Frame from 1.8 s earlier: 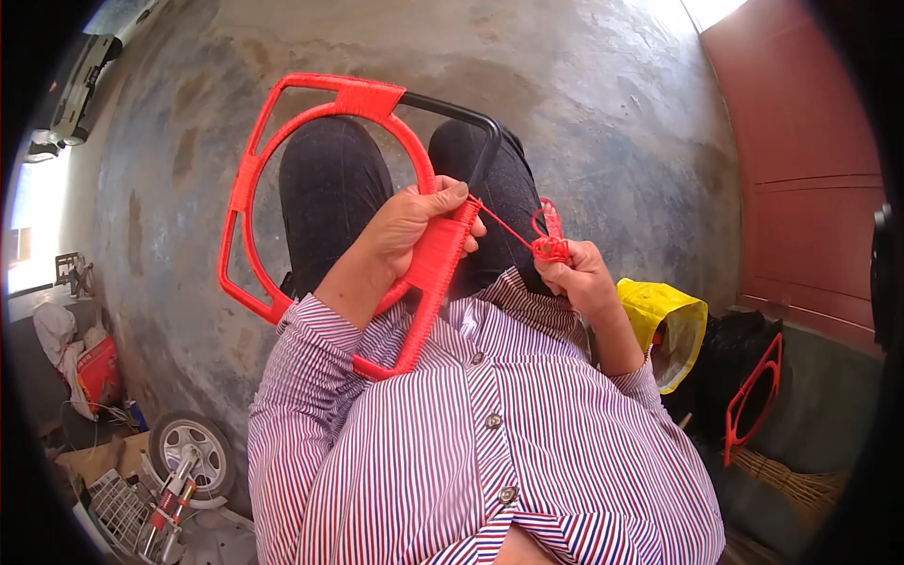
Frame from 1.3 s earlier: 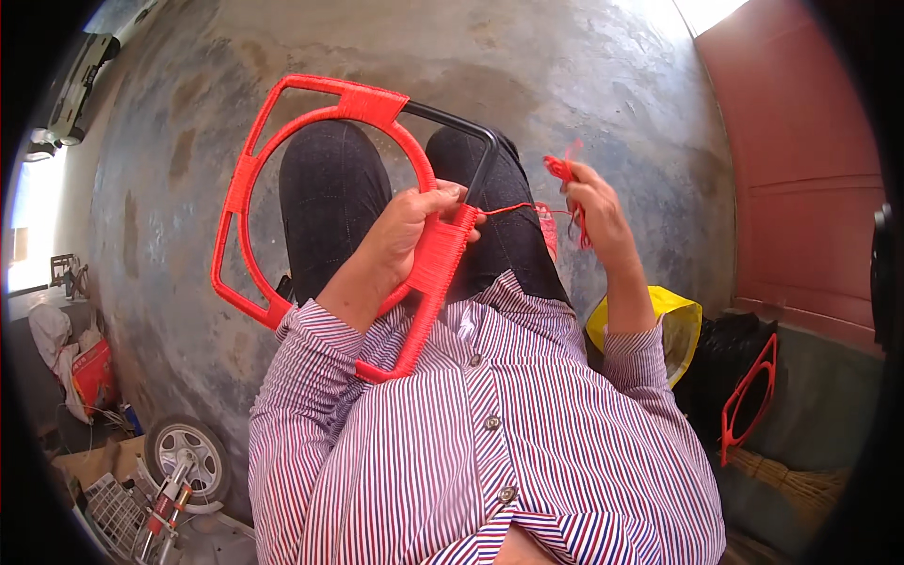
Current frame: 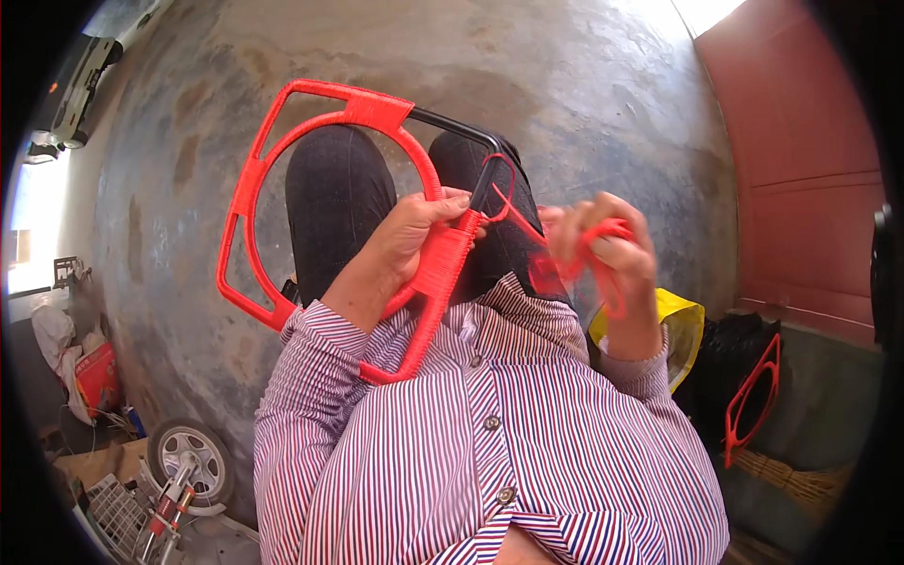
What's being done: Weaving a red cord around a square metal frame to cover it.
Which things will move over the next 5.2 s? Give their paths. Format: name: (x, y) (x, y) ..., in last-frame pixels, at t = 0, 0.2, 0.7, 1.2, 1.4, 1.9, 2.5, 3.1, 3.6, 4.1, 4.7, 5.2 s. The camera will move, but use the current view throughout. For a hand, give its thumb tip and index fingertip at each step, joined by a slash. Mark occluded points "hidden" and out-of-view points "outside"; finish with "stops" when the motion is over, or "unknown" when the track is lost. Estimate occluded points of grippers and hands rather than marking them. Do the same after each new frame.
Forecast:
bundle of red cord: (599, 243) (702, 258) (549, 210) (639, 194) (702, 219) (497, 209) (492, 196) (519, 203) (598, 191) (560, 200) (531, 234) (542, 243)
left hand: (461, 197)/(473, 198) (471, 203)/(478, 210) (469, 199)/(472, 206) (466, 193)/(467, 200) (465, 190)/(469, 198) (456, 191)/(469, 187) (452, 190)/(453, 182) (451, 190)/(457, 189) (469, 203)/(475, 209) (474, 196)/(481, 203) stops
right hand: (598, 245)/(593, 241) (706, 250)/(689, 241) (527, 236)/(528, 226) (637, 202)/(634, 192) (705, 199)/(696, 178) (493, 213)/(503, 161) (490, 194)/(485, 154) (545, 218)/(548, 204) (588, 200)/(571, 185) (543, 215)/(538, 225) (524, 253)/(528, 256) (538, 263)/(540, 267)

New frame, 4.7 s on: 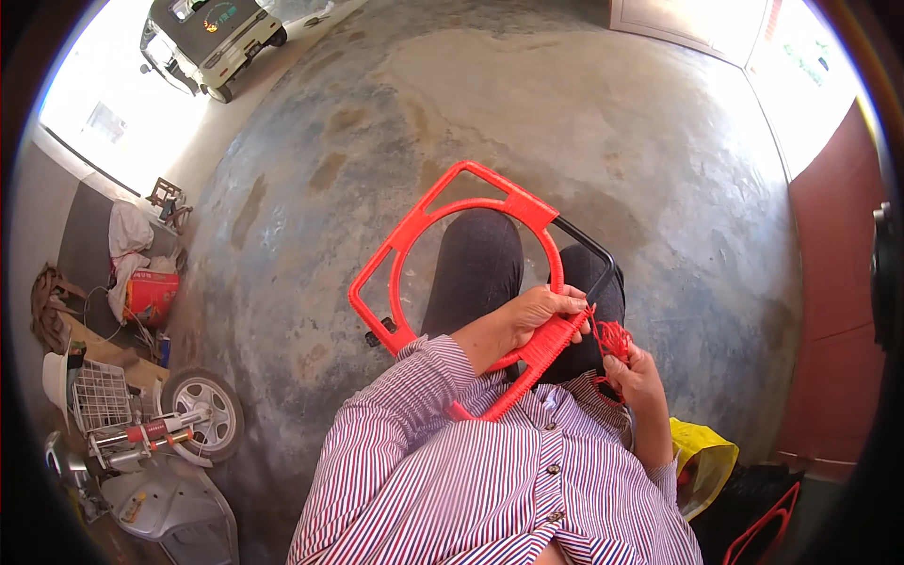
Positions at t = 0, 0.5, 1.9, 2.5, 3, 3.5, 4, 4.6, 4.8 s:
bundle of red cord: (614, 343) (621, 353) (601, 289) (608, 286) (606, 286) (609, 289) (612, 284) (605, 292) (609, 316)
left hand: (582, 301)/(585, 301) (583, 300)/(583, 303) (569, 281)/(590, 283) (570, 270)/(593, 300) (568, 271)/(592, 306) (574, 285)/(587, 299) (575, 287)/(592, 299) (577, 293)/(591, 305) (576, 295)/(589, 306)
right hand: (605, 357)/(607, 361) (613, 368)/(613, 373) (617, 287)/(625, 275) (600, 314)/(620, 299) (594, 318)/(609, 301) (609, 313)/(617, 304) (620, 307)/(628, 292) (633, 305)/(635, 299) (634, 321)/(637, 314)

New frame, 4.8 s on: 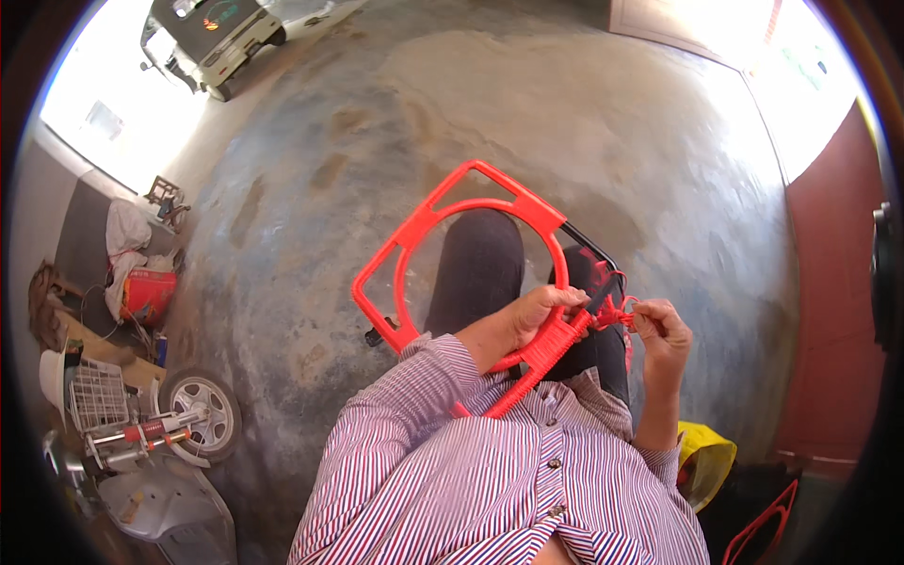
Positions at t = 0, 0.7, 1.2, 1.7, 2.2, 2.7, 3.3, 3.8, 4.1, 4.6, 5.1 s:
bundle of red cord: (612, 315) (621, 363) (616, 341) (607, 321) (723, 336) (599, 372) (600, 284) (631, 325) (718, 357) (648, 323) (640, 355)
right hand: (635, 319)/(638, 313) (633, 346)/(634, 326) (613, 355)/(627, 337) (598, 335)/(609, 326) (732, 327)/(726, 320) (625, 373)/(615, 357) (594, 286)/(592, 264) (650, 327)/(647, 316) (732, 349)/(718, 353) (634, 331)/(636, 324) (630, 368)/(630, 354)

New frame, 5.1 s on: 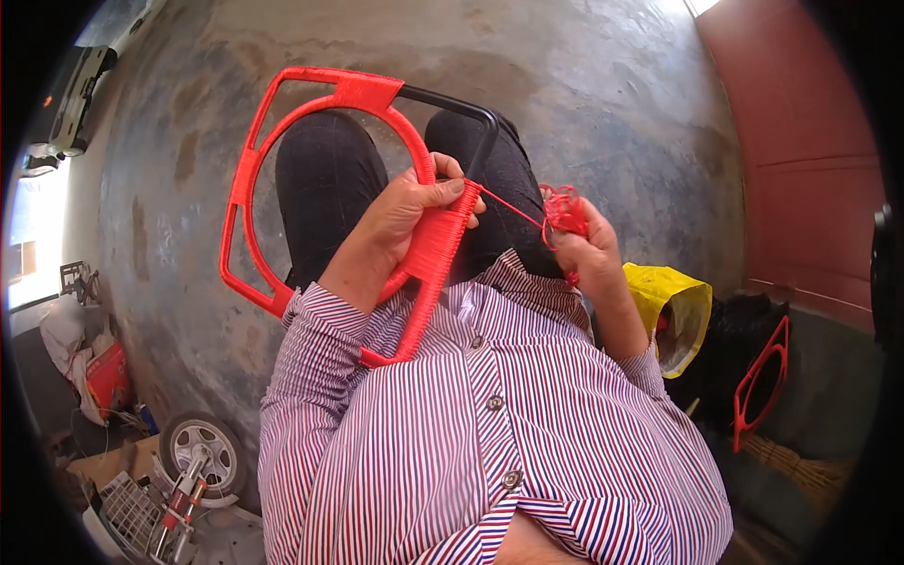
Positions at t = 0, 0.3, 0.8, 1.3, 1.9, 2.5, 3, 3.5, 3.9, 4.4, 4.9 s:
bundle of red cord: (564, 218) (581, 168) (457, 143) (475, 135) (691, 179) (576, 208) (660, 186) (482, 192) (467, 160) (461, 148) (687, 171)
left hand: (459, 178)/(463, 168) (449, 165)/(456, 161) (420, 151)/(433, 128) (425, 148)/(467, 149) (463, 176)/(472, 179) (468, 183)/(472, 169) (461, 174)/(464, 169) (438, 159)/(466, 162) (419, 146)/(453, 150) (413, 150)/(444, 148) (455, 169)/(470, 173)
right hand: (555, 237)/(550, 219) (574, 169)/(571, 155) (465, 137)/(467, 119) (493, 181)/(505, 170) (694, 212)/(691, 183) (578, 215)/(580, 201) (665, 186)/(665, 173) (488, 200)/(493, 161) (494, 154)/(505, 105) (494, 152)/(503, 143) (691, 171)/(680, 161)

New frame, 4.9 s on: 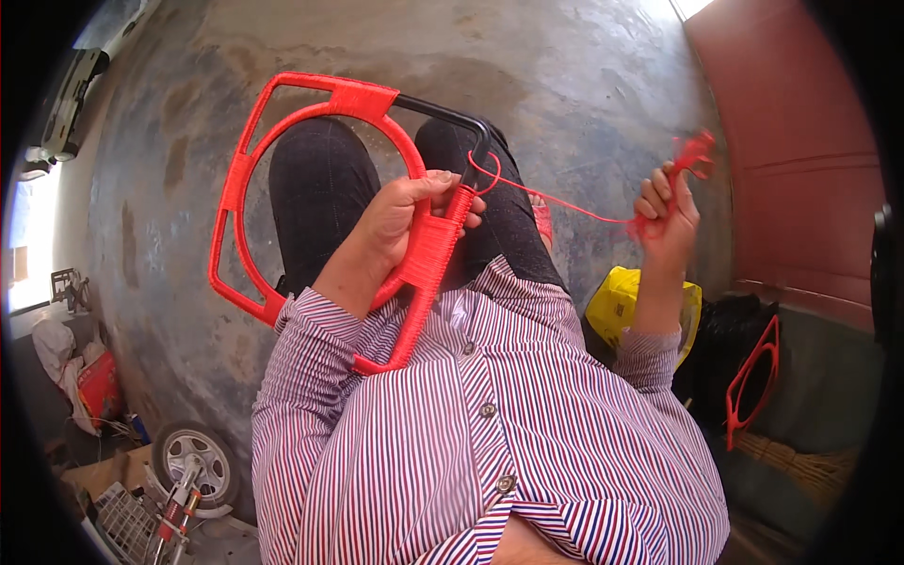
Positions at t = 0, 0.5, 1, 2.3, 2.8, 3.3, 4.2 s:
bundle of red cord: (675, 177) (537, 190) (559, 213) (468, 144) (694, 204) (547, 176) (606, 170)
left hand: (447, 177)/(462, 181) (456, 188)/(462, 173) (452, 182)/(453, 177) (423, 161)/(458, 156) (458, 187)/(464, 183) (461, 194)/(464, 173) (445, 175)/(457, 170)
right hand: (679, 177)/(668, 167) (528, 209)/(531, 222) (555, 227)/(553, 228) (490, 179)/(496, 168) (693, 206)/(680, 190) (532, 200)/(532, 187) (598, 185)/(590, 172)

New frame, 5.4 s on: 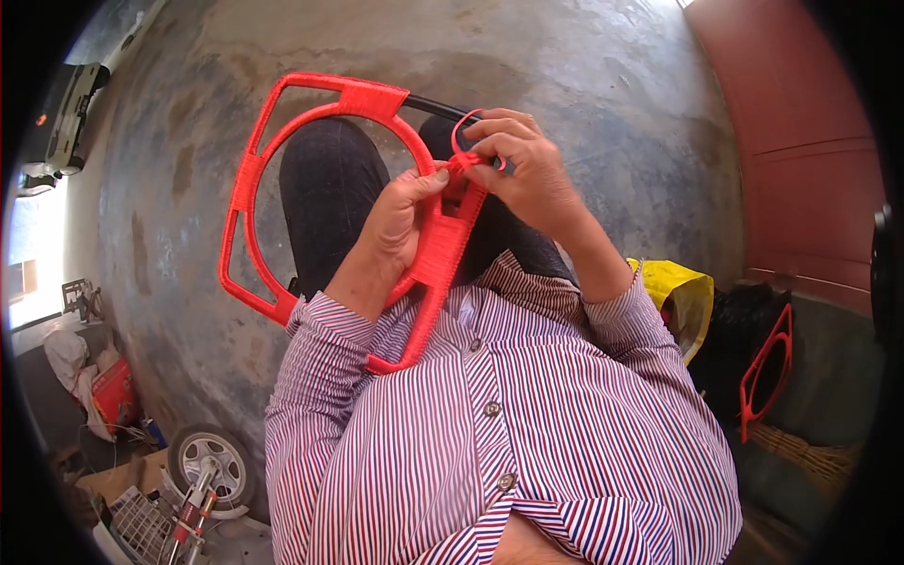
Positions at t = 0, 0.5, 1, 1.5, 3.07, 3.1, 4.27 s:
bundle of red cord: (463, 168) (659, 157) (557, 192) (572, 190) (638, 213) (652, 215) (718, 193)
left hand: (444, 170)/(457, 162) (459, 181)/(475, 176) (470, 191)/(474, 167) (452, 168)/(468, 165) (462, 181)/(474, 176) (464, 182)/(475, 177) (459, 174)/(469, 170)
right hand: (478, 167)/(479, 151) (655, 153)/(644, 142) (539, 202)/(546, 219) (562, 190)/(559, 194) (642, 206)/(632, 181) (660, 208)/(649, 180) (748, 155)/(732, 145)

